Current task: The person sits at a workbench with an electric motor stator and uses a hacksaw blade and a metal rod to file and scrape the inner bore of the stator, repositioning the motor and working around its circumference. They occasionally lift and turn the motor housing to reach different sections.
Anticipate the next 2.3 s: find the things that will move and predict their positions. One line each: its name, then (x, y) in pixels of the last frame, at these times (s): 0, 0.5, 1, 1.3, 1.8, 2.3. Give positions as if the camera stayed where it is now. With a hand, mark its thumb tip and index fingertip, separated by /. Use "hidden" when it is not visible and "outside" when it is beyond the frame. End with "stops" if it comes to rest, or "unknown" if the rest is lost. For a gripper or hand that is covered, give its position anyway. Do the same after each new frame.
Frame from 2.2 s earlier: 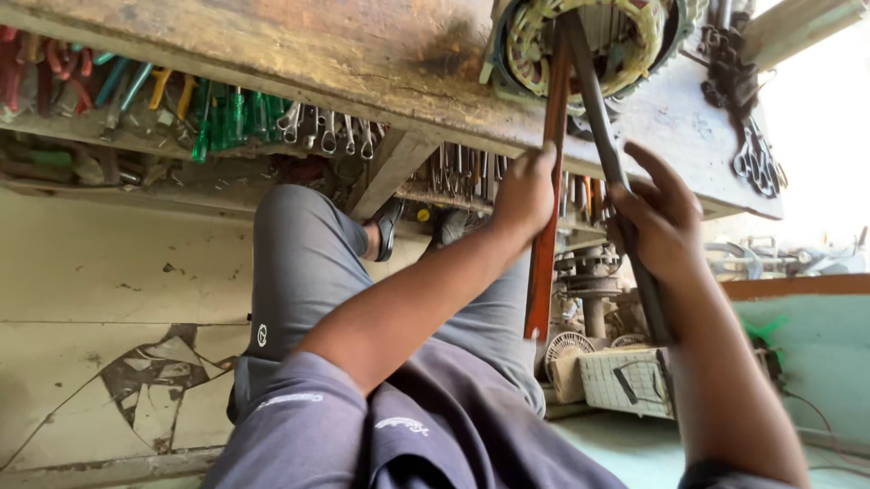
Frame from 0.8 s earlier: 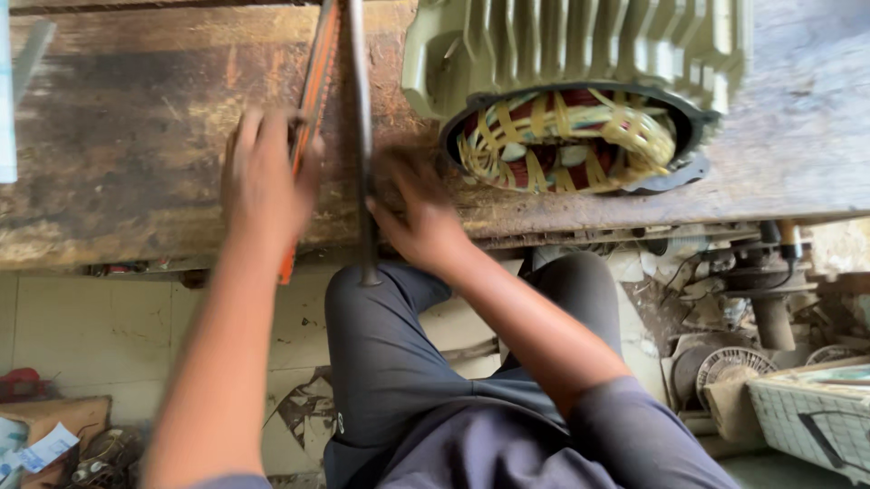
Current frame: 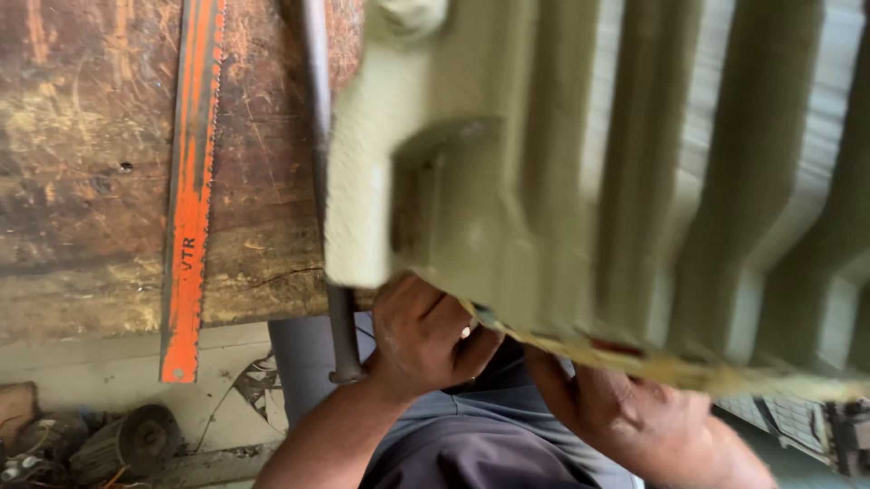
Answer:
left hand: (502, 310)/(487, 286) (506, 312)/(489, 303) (511, 310)/(484, 307) (511, 306)/(481, 304) (508, 300)/(487, 288) (509, 293)/(487, 279)
right hand: (537, 340)/(545, 302) (541, 332)/(575, 297) (527, 327)/(579, 305) (527, 335)/(573, 304) (520, 335)/(571, 312) (518, 331)/(564, 304)

